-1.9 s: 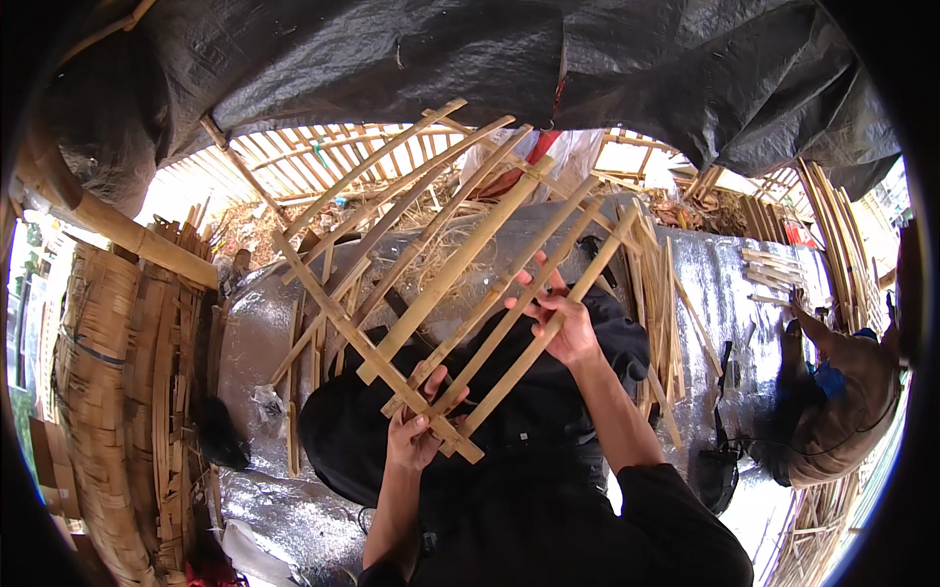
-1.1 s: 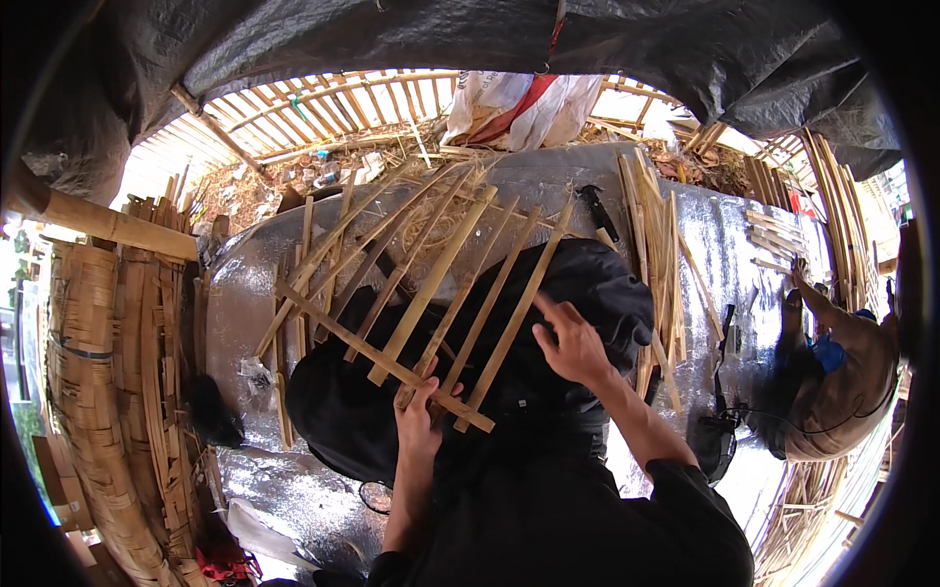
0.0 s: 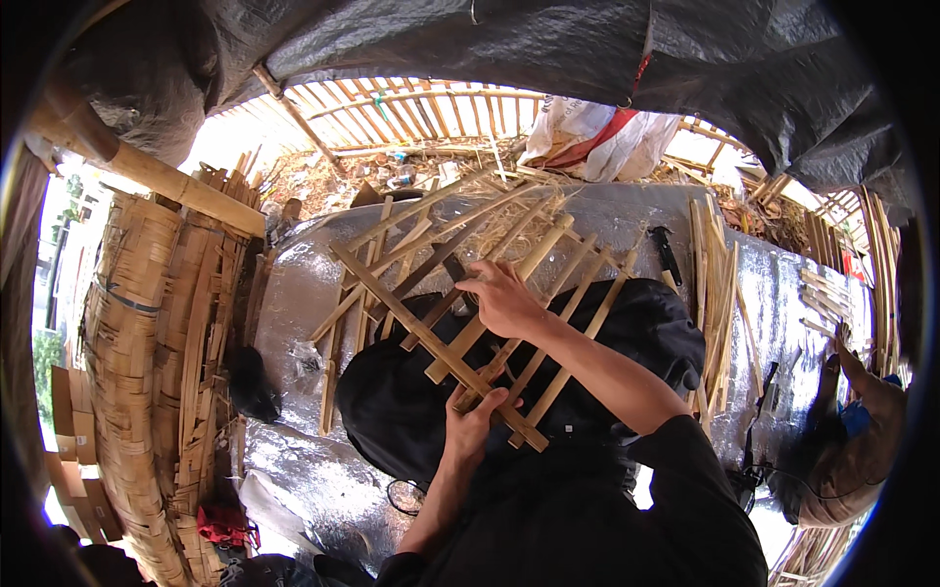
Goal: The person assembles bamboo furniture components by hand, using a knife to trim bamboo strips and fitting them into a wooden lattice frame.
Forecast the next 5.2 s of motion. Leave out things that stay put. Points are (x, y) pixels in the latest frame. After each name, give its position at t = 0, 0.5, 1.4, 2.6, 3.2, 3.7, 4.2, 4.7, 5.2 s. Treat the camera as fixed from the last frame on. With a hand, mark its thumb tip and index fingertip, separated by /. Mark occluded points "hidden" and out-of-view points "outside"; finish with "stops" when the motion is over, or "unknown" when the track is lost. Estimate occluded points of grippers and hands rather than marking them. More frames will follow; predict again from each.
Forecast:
bamboo lattice frame: (467, 305) (466, 299) (467, 285) (471, 290) (457, 287) (445, 287) (469, 286) (468, 274) (268, 326)
left hand: (504, 390)/(496, 370) (506, 392)/(497, 373) (494, 401)/(483, 376) (489, 402)/(484, 376) (467, 405)/(460, 375) (463, 388)/(454, 363) (476, 385)/(463, 361) (463, 403)/(451, 376) (324, 453)/(308, 422)
right hand: (485, 294)/(461, 273) (437, 265)/(409, 236) (482, 231)/(488, 207) (443, 242)/(457, 240) (578, 217)/(594, 204) (536, 312)/(537, 296) (543, 322)/(566, 305) (513, 324)/(522, 284) (557, 287)/(574, 260)

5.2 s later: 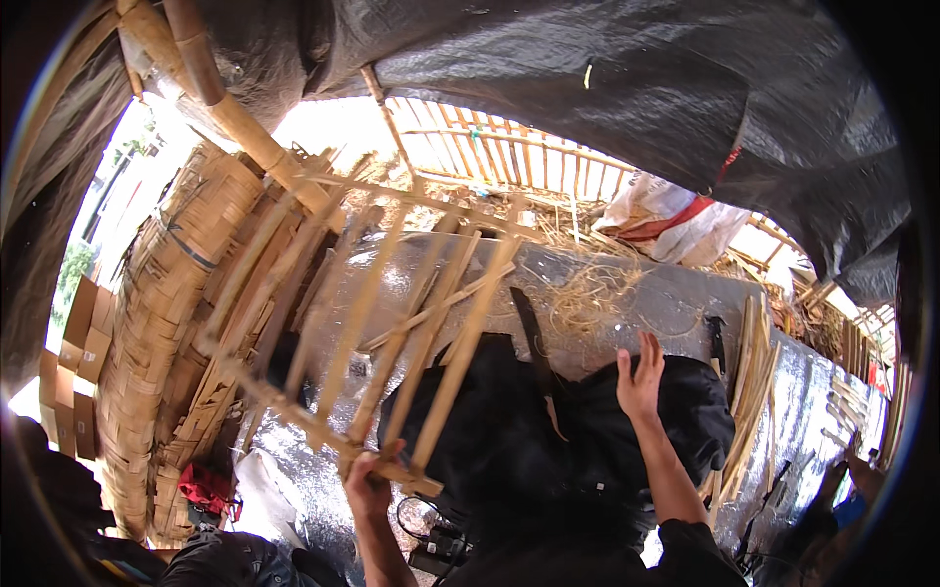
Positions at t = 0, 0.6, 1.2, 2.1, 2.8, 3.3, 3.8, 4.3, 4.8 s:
bamboo lattice frame: (367, 323) (122, 271) (134, 218) (164, 223) (229, 198) stops
wide pale bamboo strip: hidden hidden hidden hidden (721, 408) (759, 416) (819, 323) (726, 337) (692, 344)
left hand: (368, 458)/(357, 424) (134, 301)/(138, 291) (131, 242)/(140, 226) (198, 246)/(199, 256) (396, 245)/(388, 234) (557, 310)/(553, 303) (635, 328)/(639, 324) (590, 351)/(584, 346) (578, 362)/(581, 369)
right hand: (622, 355)/(642, 333) (614, 354)/(630, 336) (609, 355)/(629, 339) (707, 382)/(718, 375) (698, 361)/(716, 355) (790, 324)/(777, 333) unknown

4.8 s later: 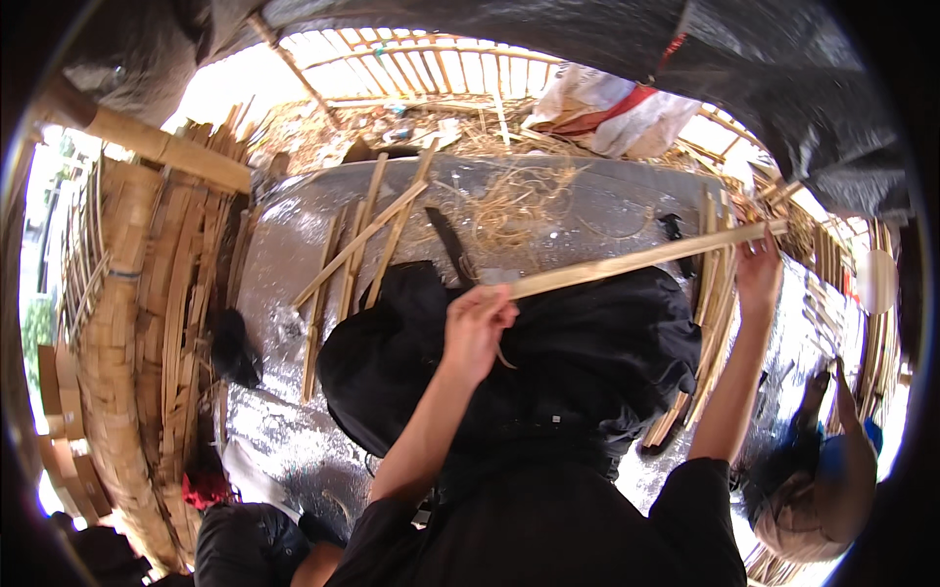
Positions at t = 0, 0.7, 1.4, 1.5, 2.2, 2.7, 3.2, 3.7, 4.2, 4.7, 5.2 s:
wide pale bamboo strip: (639, 260) (755, 319) (706, 353) (712, 353) (730, 340) (647, 210) (551, 233) (450, 235) (468, 245) (489, 245) (369, 254)
narrow bamboo strip: (357, 241) (357, 247) (377, 237) (388, 228) stops
left hand: (502, 291)/(507, 297) (340, 269)/(336, 262) (352, 268)/(349, 253) (344, 265)/(334, 256) (330, 279)/(320, 271) (471, 283)/(478, 258) (406, 254)/(413, 239) (279, 295)/(360, 253) (308, 277)/(337, 299) (304, 284)/(336, 307) (183, 377)/(220, 376)
right hand: (768, 232)/(760, 222) (775, 262)/(776, 259) (698, 293)/(700, 296) (703, 296)/(705, 298) (729, 262)/(731, 260) (769, 177)/(758, 170) (665, 226)/(652, 226) (668, 269)/(685, 271) (672, 254)/(686, 242) (690, 265)/(699, 270) (484, 325)/(491, 322)

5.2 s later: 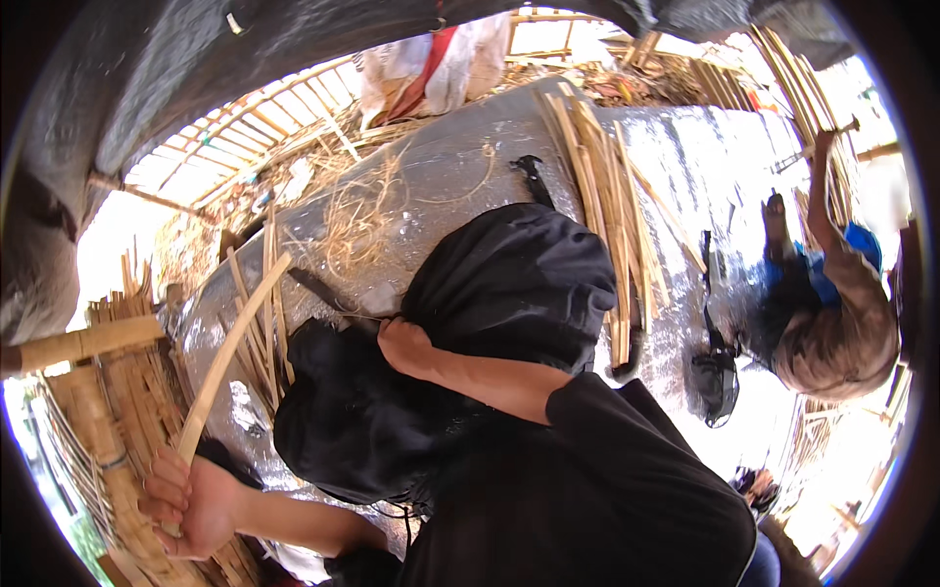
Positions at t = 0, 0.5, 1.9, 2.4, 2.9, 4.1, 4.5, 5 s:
wide pale bamboo strip: (217, 374) (214, 368) (310, 319) (309, 320) (251, 341) (257, 361) (250, 334) (202, 357)
long dark knife: (352, 311) (358, 310) (347, 285) (392, 265) (352, 298) (362, 264) (316, 294) (577, 237)
left hand: (156, 530)/(178, 518) (151, 552)/(168, 540) (208, 438)/(245, 436) (191, 425)/(224, 428) (161, 448)/(190, 451) (152, 453)/(192, 431) (131, 430)/(168, 420) (92, 460)/(74, 413)
right hand: (388, 346)/(394, 339) (358, 332)/(384, 346) (401, 306)/(433, 318) (418, 290)/(448, 311) (373, 309)/(405, 324) (399, 295)/(422, 332) (376, 332)/(411, 341) (570, 236)/(578, 248)

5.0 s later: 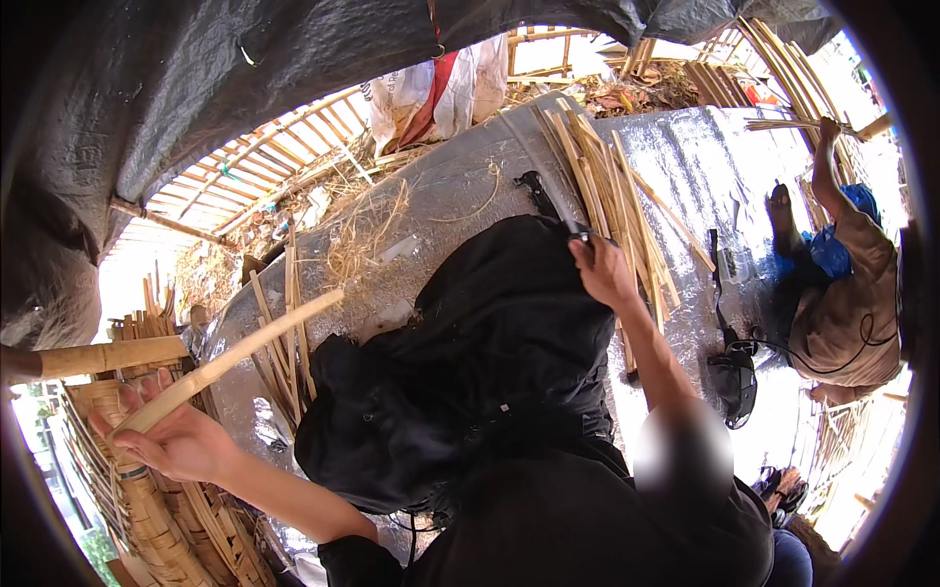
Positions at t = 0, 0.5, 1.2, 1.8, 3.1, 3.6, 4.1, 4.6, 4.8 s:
wide pale bamboo strip: (228, 357) (308, 318) (425, 256) (410, 242) (423, 240) (430, 275) (416, 275) (366, 290) (361, 280)
long dark knife: (582, 242) (619, 335) (623, 352) hidden hidden hidden hidden hidden hidden
wide tan bamboo strip: hidden hidden hidden (574, 172) (565, 191) (555, 225) (557, 188) (513, 168) (503, 183)
left hand: (113, 441)/(98, 401) (283, 260)/(289, 220) (447, 248)/(434, 226) (406, 239)/(409, 242) (422, 242)/(422, 240) (434, 290)/(430, 259) (422, 250)/(427, 232) (376, 196)/(386, 186) (381, 169)/(382, 194)
right hand: (576, 243)/(586, 254) (622, 306)/(625, 295) (529, 202)/(544, 193) (566, 160)/(569, 156) (559, 188)/(562, 200) (544, 219)/(550, 228) (535, 185)/(541, 187) (510, 169)/(512, 169) (505, 181)/(508, 181)

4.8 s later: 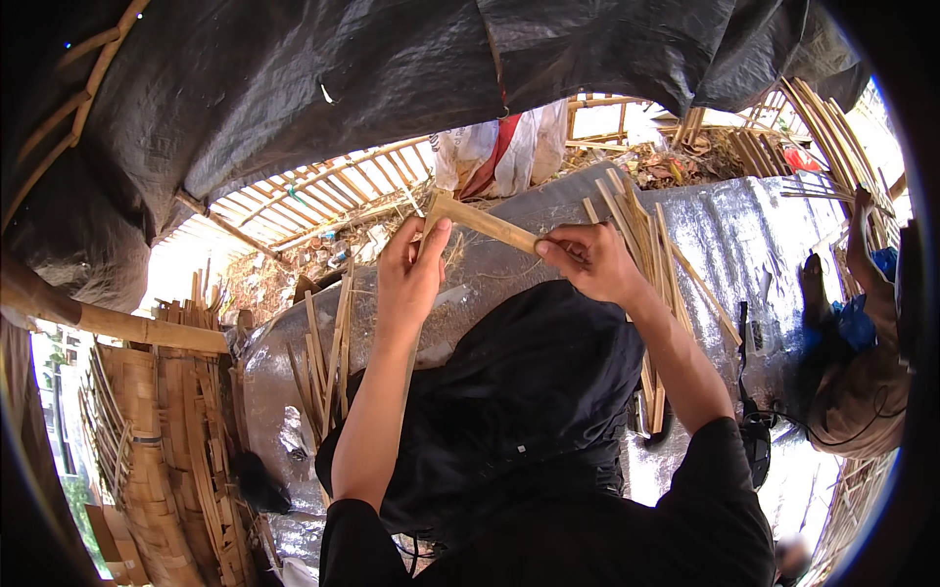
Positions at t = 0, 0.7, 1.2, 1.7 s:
wide pale bamboo strip: (414, 316) (416, 299) (244, 274) (275, 333)
wide tan bamboo strip: (546, 249) (534, 261) (406, 217) (466, 221)
left hand: (444, 225)/(442, 246) (435, 212)/(436, 238) (205, 160)/(236, 199) (208, 180)/(242, 187)
right hand: (548, 248)/(551, 248) (542, 253)/(550, 249) (568, 354)/(595, 314) (576, 278)/(575, 274)

